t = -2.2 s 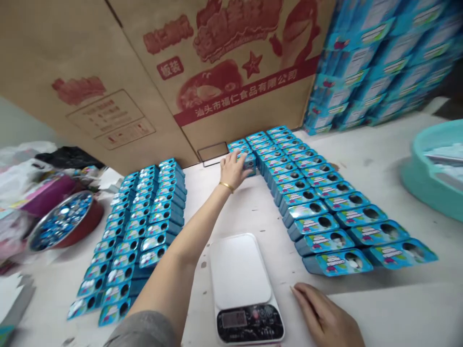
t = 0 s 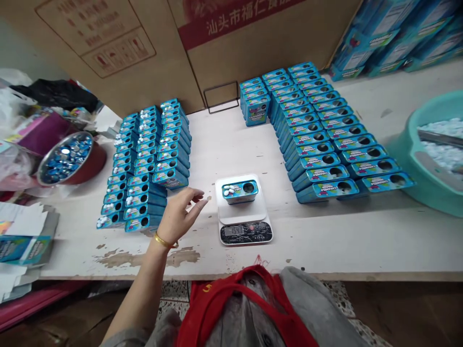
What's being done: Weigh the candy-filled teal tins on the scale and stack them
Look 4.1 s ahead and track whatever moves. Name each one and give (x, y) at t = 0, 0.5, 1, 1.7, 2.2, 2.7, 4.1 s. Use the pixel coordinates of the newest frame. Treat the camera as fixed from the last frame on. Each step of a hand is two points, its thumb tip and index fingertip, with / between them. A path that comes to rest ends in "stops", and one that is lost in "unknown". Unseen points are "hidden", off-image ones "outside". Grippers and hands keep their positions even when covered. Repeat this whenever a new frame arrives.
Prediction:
teal candy tin: (240, 191) (240, 191) (241, 190) (243, 158) (250, 114) (255, 117) (255, 117)
teal candy tin: (169, 177) (169, 177) (169, 177) (169, 177) (169, 177) (166, 178) (237, 192)
handful of pale blue candies: hidden hidden (369, 189) (281, 201) (282, 215) (287, 238) (290, 231)
left hand: (206, 202)/(205, 199) (221, 200)/(225, 186) (243, 191)/(244, 188) (246, 163)/(247, 150) (256, 118)/(256, 104) (170, 188)/(168, 182) (199, 207)/(198, 207)

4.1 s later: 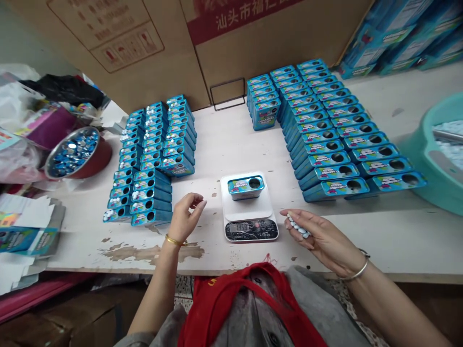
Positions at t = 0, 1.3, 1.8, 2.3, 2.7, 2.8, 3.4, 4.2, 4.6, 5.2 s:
teal candy tin: (245, 187) (245, 187) (245, 187) (245, 187) (245, 187) (245, 187) (245, 187) (244, 183) (262, 116) (266, 120)
handful of pale blue candies: (298, 227) hidden (290, 193) (263, 181) (286, 182) (289, 188) (292, 214) (277, 217) (292, 216) (288, 231)
left hand: (205, 202)/(204, 202) (206, 205)/(207, 206) (207, 207)/(207, 208) (207, 206)/(207, 208) (207, 206)/(207, 208) (207, 206)/(207, 208) (211, 201)/(210, 192) (252, 193)/(253, 168) (265, 121)/(267, 109) (179, 170)/(175, 163)
right hand: (290, 213)/(281, 213) (250, 173)/(256, 180) (276, 193)/(277, 195) (250, 184)/(243, 182) (270, 165)/(267, 170) (286, 174)/(281, 174) (279, 195)/(279, 204) (273, 200)/(267, 206) (288, 201)/(281, 207) (282, 217)/(277, 219)

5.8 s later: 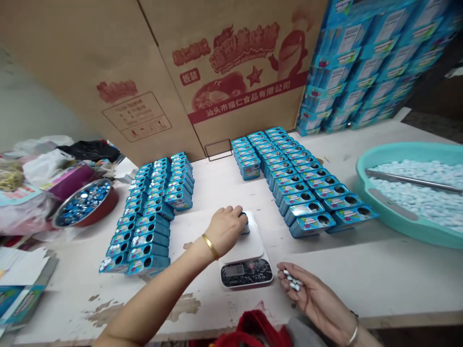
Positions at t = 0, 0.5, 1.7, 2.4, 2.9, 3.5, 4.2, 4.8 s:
teal candy tin: (239, 225) (238, 224) (238, 224) (238, 224) (238, 224) (238, 224) (238, 224) (240, 213)
handful of pale blue candies: (292, 280) (290, 279) hidden hidden (291, 271) (293, 272) (296, 273) (292, 273)
left hand: (244, 226)/(241, 226) (209, 232)/(206, 232) (206, 245)/(206, 244) (186, 227)/(188, 223) (201, 221)/(199, 213) (239, 246)/(237, 226) (197, 229)/(201, 224) (239, 219)/(240, 205)
right hand: (283, 267)/(280, 264) (285, 269)/(281, 265) (244, 222)/(238, 222) (278, 254)/(280, 257) (278, 259)/(278, 264) (281, 256)/(279, 264) (287, 257)/(281, 261) (283, 254)/(276, 259)

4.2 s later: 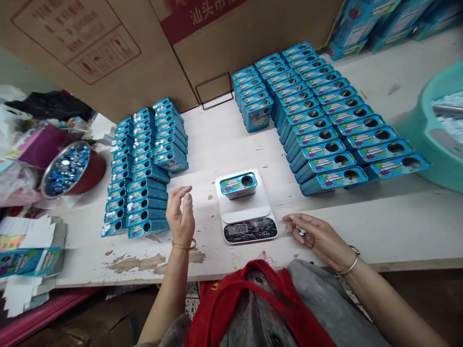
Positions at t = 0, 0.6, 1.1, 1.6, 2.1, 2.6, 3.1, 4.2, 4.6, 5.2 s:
teal candy tin: (238, 185) (240, 173) (255, 119) (259, 123) stops
teal candy tin: (170, 161) (170, 161) (170, 161) (165, 164) (242, 188) (241, 190) (241, 190) (234, 195) (235, 194) (234, 190)
handful of pale blue candies: (301, 231) (296, 232) (296, 228) (297, 235) (300, 236) (301, 233) (297, 219) (262, 212) (263, 211) (284, 216)
left hand: (188, 196)/(193, 189) (239, 180)/(240, 163) (256, 123)/(253, 104) (170, 170)/(170, 165) (250, 192)/(248, 193) (200, 201)/(197, 196) (213, 204)/(213, 197) (236, 204)/(245, 201) (234, 207)/(243, 200) (238, 203)/(225, 179)
right hand: (293, 217)/(284, 220) (289, 214)/(279, 218) (288, 210)/(277, 217) (288, 220)/(277, 222) (292, 219)/(280, 221) (293, 219)/(285, 219) (285, 208)/(280, 207) (260, 195)/(254, 198) (260, 194)/(257, 199) (281, 203)/(274, 205)

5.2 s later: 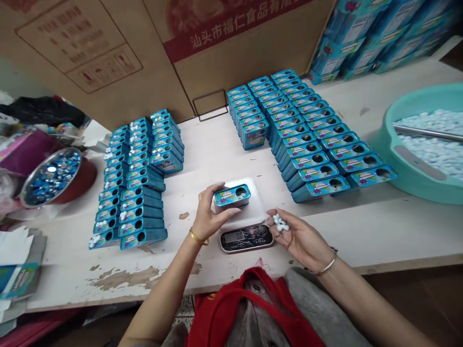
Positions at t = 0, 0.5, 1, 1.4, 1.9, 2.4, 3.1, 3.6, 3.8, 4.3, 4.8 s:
teal candy tin: (232, 198) (233, 198) (233, 198) (233, 198) (243, 166) (257, 144) stops
teal candy tin: (166, 162) (166, 162) (166, 162) (166, 162) (166, 162) (166, 162) (222, 191) (239, 201) stops
handful of pale blue candies: (281, 223) (289, 227) (285, 231) (285, 230) (285, 229) (289, 233) (294, 240) (304, 249) (298, 254) (291, 240) (259, 225)
left hand: (237, 210)/(224, 187) (206, 210)/(205, 207) (206, 210)/(206, 206) (206, 210)/(205, 206) (245, 174)/(244, 159) (235, 147)/(225, 130) (225, 191)/(220, 189) (209, 199)/(205, 197) (199, 219)/(198, 215) (202, 218)/(202, 213) (240, 211)/(235, 188)
right hand: (277, 210)/(271, 212) (286, 217)/(280, 216) (280, 218)/(276, 222) (240, 192)/(236, 191) (271, 207)/(265, 215) (275, 212)/(268, 219) (286, 222)/(278, 226) (299, 239)/(294, 233) (290, 242)/(286, 236) (279, 230)/(276, 225) (258, 204)/(251, 213)

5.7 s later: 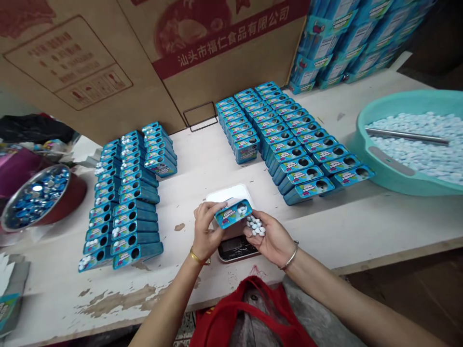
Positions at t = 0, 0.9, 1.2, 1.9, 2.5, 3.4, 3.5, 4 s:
teal candy tin: (232, 213) (231, 203) stops
handful of pale blue candies: (255, 226) (288, 255) (283, 275) (275, 244) (295, 241) (292, 241) stops
left hand: (224, 219)/(226, 204) (203, 246)/(200, 236) (281, 294)/(284, 276) (245, 217)/(249, 209) (228, 204)/(229, 201) (231, 202)/(229, 200) (241, 202)/(237, 196) (235, 218)/(228, 194)
right hand: (250, 211)/(249, 216) (287, 241)/(276, 232) (277, 257)/(263, 246) (273, 231)/(267, 227) (293, 232)/(287, 224) (290, 231)/(283, 222) stops

